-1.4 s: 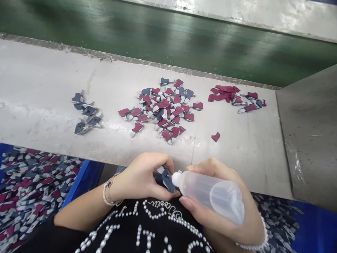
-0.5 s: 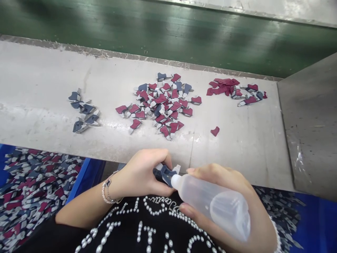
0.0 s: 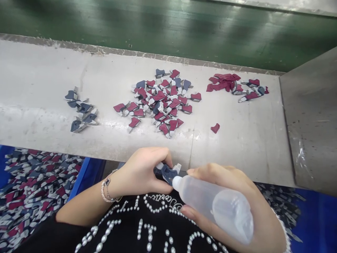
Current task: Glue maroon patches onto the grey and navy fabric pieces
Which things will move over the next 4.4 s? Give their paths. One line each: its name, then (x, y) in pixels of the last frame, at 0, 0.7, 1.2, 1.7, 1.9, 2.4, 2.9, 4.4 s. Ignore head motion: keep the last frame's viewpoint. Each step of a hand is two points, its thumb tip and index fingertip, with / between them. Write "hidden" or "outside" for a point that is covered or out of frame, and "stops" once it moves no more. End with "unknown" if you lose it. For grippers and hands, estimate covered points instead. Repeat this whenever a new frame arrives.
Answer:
translucent plastic glue bottle: (214, 205) (216, 205) (214, 207) (219, 197) (218, 205) (220, 184) hidden (193, 163)
grey and navy piece: (167, 173) (169, 174) (169, 174) (166, 169) (166, 167) (166, 163) (161, 165) hidden
left hand: (168, 184)/(169, 171) (168, 185)/(170, 172) (169, 183)/(168, 171) (169, 174)/(166, 166) (169, 173)/(165, 164) (171, 172)/(164, 161) (175, 184)/(159, 160) (134, 150)/(135, 144)
right hand: (178, 203)/(194, 192) (179, 209)/(196, 194) (180, 209)/(193, 197) (189, 198)/(193, 183) (187, 200)/(190, 183) (189, 185)/(192, 174) (223, 176)/(231, 147) (196, 149)/(199, 136)

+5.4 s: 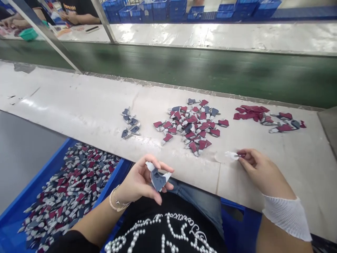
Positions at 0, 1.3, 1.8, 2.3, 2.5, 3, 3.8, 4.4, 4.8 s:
grey and navy piece: (158, 179) hidden hidden (201, 165) (201, 169) (193, 169) (199, 172) (200, 166) (200, 169)
maroon patch: hidden hidden hidden hidden (204, 180) (209, 171) (216, 168) (202, 169) (202, 171)

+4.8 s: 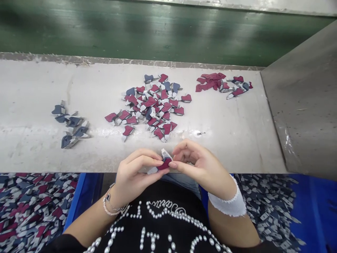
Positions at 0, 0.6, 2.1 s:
grey and navy piece: (163, 162) (164, 167) (157, 175)
maroon patch: (165, 164) (165, 173) hidden
left hand: (166, 171)/(162, 165) (167, 177)/(164, 172) (163, 177)/(157, 174)
right hand: (169, 162)/(173, 159) (167, 165)/(165, 170) (174, 180)/(156, 168)

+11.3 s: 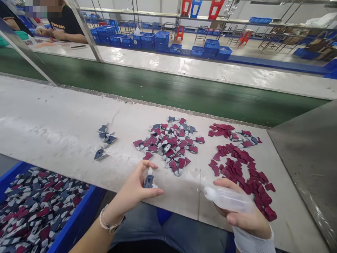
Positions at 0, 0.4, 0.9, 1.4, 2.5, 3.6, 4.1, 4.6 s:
translucent plastic glue bottle: (230, 199) (226, 202) (218, 225) (210, 223) (211, 229) (218, 250) (221, 243) (241, 238)
grey and navy piece: (150, 180) (171, 187) (173, 204) (173, 204) (172, 204) (173, 205) (172, 204) (169, 206)
left hand: (163, 190)/(155, 169) (180, 203)/(176, 176) (185, 220)/(172, 196) (186, 221)/(174, 195) (181, 222)/(174, 198) (177, 218)/(173, 196) (179, 213)/(173, 197) (183, 227)/(168, 197)
right hand: (232, 216)/(214, 183) (220, 210)/(206, 191) (191, 221)/(200, 211) (187, 219)/(196, 210) (187, 228)/(194, 215) (188, 246)/(198, 237) (192, 233)/(199, 229) (205, 233)/(212, 211)

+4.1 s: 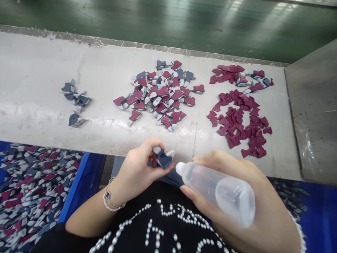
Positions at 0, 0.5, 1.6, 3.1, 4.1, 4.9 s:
translucent plastic glue bottle: (218, 190) (250, 188) (184, 130) stops
grey and navy piece: (164, 158) (160, 160) (157, 154) (168, 154) (173, 162) (170, 174)
maroon patch: hidden hidden (222, 117) (172, 158) (172, 169) (170, 180)
left hand: (171, 164)/(164, 152) (175, 175)/(158, 153) (161, 159)/(156, 150) (171, 163)/(167, 156) (172, 172)/(172, 166) (170, 180)/(171, 175)
right hand: (183, 184)/(192, 179) (199, 183)/(210, 161) (222, 119)/(222, 117) (176, 157)/(182, 156) (177, 159)/(172, 164) (175, 183)/(171, 178)

